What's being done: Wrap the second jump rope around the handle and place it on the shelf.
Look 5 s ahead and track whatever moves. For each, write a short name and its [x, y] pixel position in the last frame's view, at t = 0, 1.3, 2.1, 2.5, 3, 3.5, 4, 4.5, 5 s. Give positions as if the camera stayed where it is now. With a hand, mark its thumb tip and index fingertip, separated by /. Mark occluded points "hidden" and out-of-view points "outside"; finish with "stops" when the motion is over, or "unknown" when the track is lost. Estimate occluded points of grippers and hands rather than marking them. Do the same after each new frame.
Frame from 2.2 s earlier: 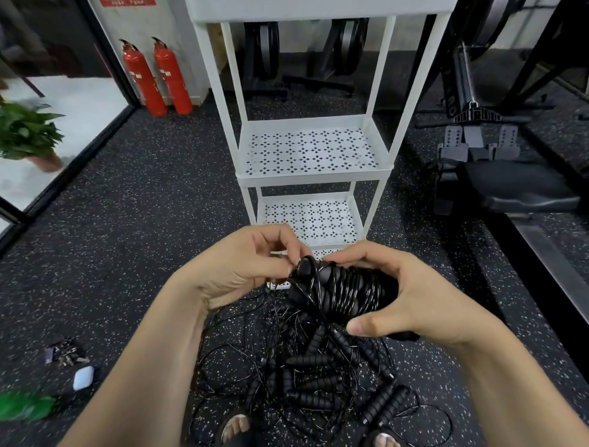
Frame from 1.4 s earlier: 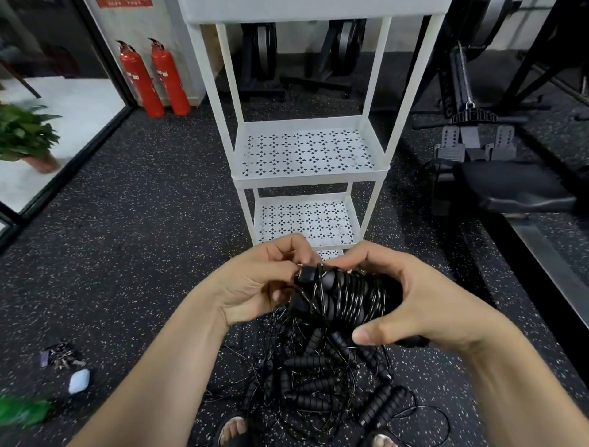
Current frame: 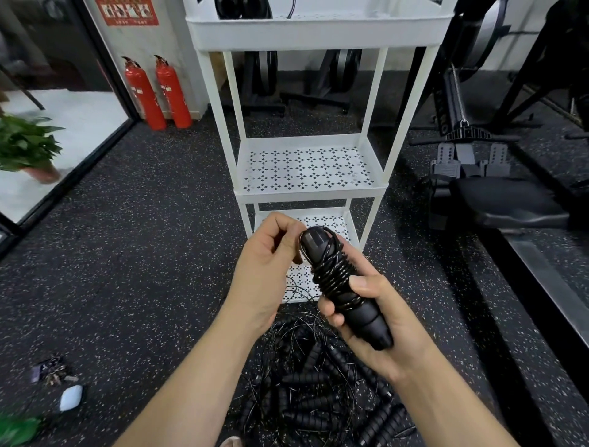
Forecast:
coiled black jump rope: [341, 281] [320, 257] [386, 204] [409, 202] [466, 179] [433, 200] [439, 207] [392, 226] [375, 232]
left hand: [303, 222]/[306, 239] [313, 215]/[307, 216] [296, 164]/[298, 167] [335, 218]/[335, 218] [445, 308]/[491, 291] [420, 261]/[435, 200] [426, 267]/[433, 202] [355, 203]/[348, 166] [351, 194]/[333, 177]
right hand: [346, 289]/[324, 239] [304, 274]/[330, 221] [374, 221]/[404, 154] [370, 235]/[412, 151] [416, 170]/[442, 145] [363, 203]/[374, 186] [369, 190]/[386, 198] [362, 204]/[379, 202] [353, 224]/[359, 203]

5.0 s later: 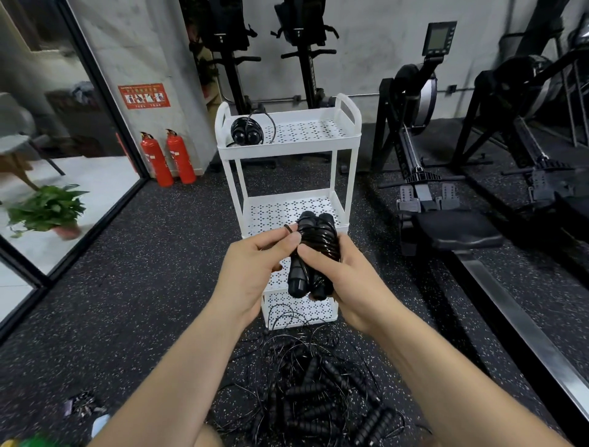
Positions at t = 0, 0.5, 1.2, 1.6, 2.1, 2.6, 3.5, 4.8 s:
coiled black jump rope: [313, 251] [303, 254] [303, 248] [304, 199] [290, 103] [277, 132] [273, 127] [276, 127]
left hand: [299, 236]/[295, 228] [281, 234]/[295, 238] [300, 220]/[292, 239] [292, 171]/[295, 188] [273, 84]/[271, 105] [266, 121]/[259, 127] [264, 120]/[264, 118] [267, 103]/[269, 99]
right hand: [300, 247]/[308, 239] [289, 264]/[303, 235] [297, 244]/[300, 234] [294, 187]/[323, 183] [279, 87]/[303, 91] [267, 113]/[292, 126] [272, 131]/[282, 132] [301, 108]/[302, 108]

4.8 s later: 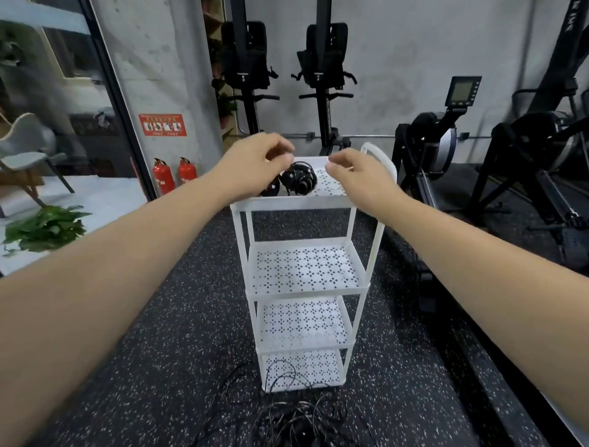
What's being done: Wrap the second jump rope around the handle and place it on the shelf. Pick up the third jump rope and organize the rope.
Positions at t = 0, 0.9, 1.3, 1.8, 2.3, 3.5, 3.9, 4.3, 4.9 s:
loose black jump rope with foam handles: hidden hidden hidden [335, 442] [350, 430] [362, 401] [377, 386] [377, 380] [339, 404]
left hand: [290, 153]/[293, 148] [313, 411]/[316, 416] [314, 435]/[319, 431] outside/[332, 426] [326, 417]/[321, 423] [355, 365]/[360, 372] [352, 416]/[355, 400] [336, 402]/[338, 406] [322, 346]/[329, 346]
right hand: [329, 159]/[330, 158] [347, 433]/[346, 436] outside/[343, 446] outside/[340, 443] [344, 432]/[347, 421] [344, 409]/[354, 415] [352, 372]/[357, 375] [357, 353]/[358, 354] [314, 396]/[330, 406]

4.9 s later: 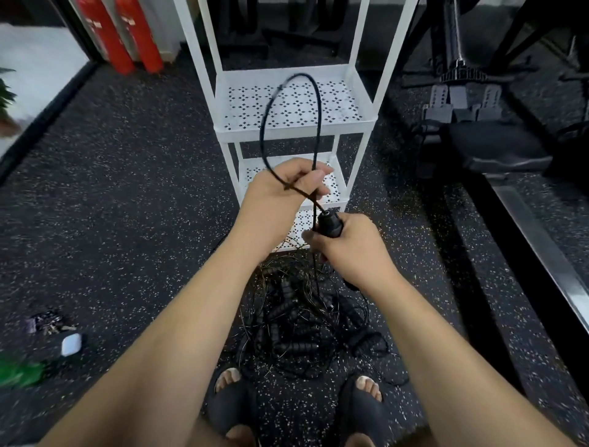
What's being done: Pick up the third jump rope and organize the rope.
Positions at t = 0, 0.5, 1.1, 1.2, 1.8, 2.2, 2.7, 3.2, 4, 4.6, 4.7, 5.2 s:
loose black jump rope with foam handles: [335, 238] [383, 213] [389, 222] [375, 234] [364, 232] [405, 207] [362, 237] [383, 219] [366, 230] [396, 214] stops
left hand: [316, 174]/[325, 175] [339, 281]/[350, 270] [334, 248]/[337, 254] [335, 239]/[342, 239] [334, 224]/[341, 224] [325, 231]/[321, 243] [325, 216]/[336, 227] [313, 216]/[321, 221] [335, 208]/[346, 217] [274, 214]/[277, 223] [289, 218]/[298, 216] [343, 222]/[349, 228]
right hand: [304, 234]/[323, 244] [355, 179]/[362, 188] [371, 180]/[371, 184] [349, 200]/[350, 201] [338, 205]/[346, 206] [393, 171]/[405, 172] [336, 206]/[341, 208] [359, 179]/[363, 187] [339, 191]/[345, 204] [379, 162]/[385, 174] [374, 165]/[379, 174] [379, 160]/[383, 168]

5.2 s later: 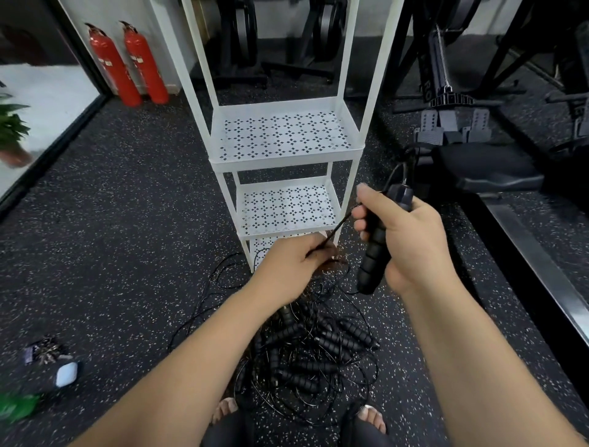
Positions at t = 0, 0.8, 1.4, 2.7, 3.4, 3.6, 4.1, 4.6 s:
loose black jump rope with foam handles: [382, 240] [352, 257] [394, 231] [380, 236] [406, 227] [423, 223] [350, 266] [340, 271]
left hand: [331, 249]/[337, 255] [315, 238]/[322, 251] [282, 231]/[292, 232] [293, 241]/[302, 234] [316, 228]/[332, 249] [301, 232]/[312, 246] [325, 197]/[334, 219] [320, 167]/[339, 182]
right hand: [360, 190]/[365, 198] [323, 221]/[327, 226] [376, 179]/[380, 192] [355, 187]/[362, 206] [389, 172]/[396, 187] [415, 166]/[419, 178] [331, 215]/[327, 221] [306, 238]/[310, 241]

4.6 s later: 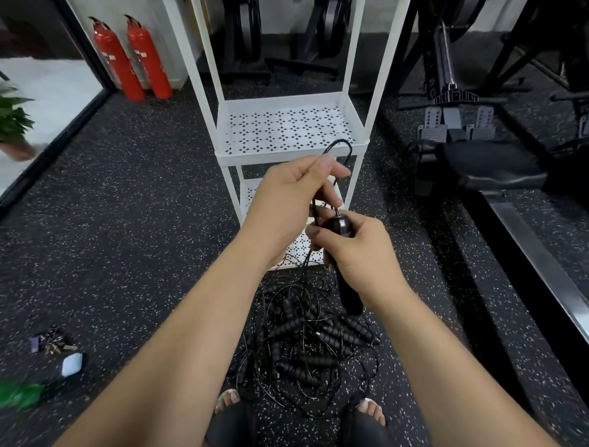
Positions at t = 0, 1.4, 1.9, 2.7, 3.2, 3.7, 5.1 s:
loose black jump rope with foam handles: [345, 263] [367, 249] [412, 215] [373, 238] [397, 220] [372, 245] [375, 239]
left hand: [327, 160]/[345, 175] [330, 219]/[338, 229] [320, 242]/[320, 252] [325, 233]/[335, 231] [332, 238]/[336, 240] [335, 218]/[345, 225] [335, 224]/[343, 226]
right hand: [311, 231]/[315, 233] [337, 204]/[343, 210] [398, 160]/[415, 174] [345, 191]/[355, 203] [380, 162]/[395, 178] [342, 197]/[350, 208] [348, 190]/[358, 196]

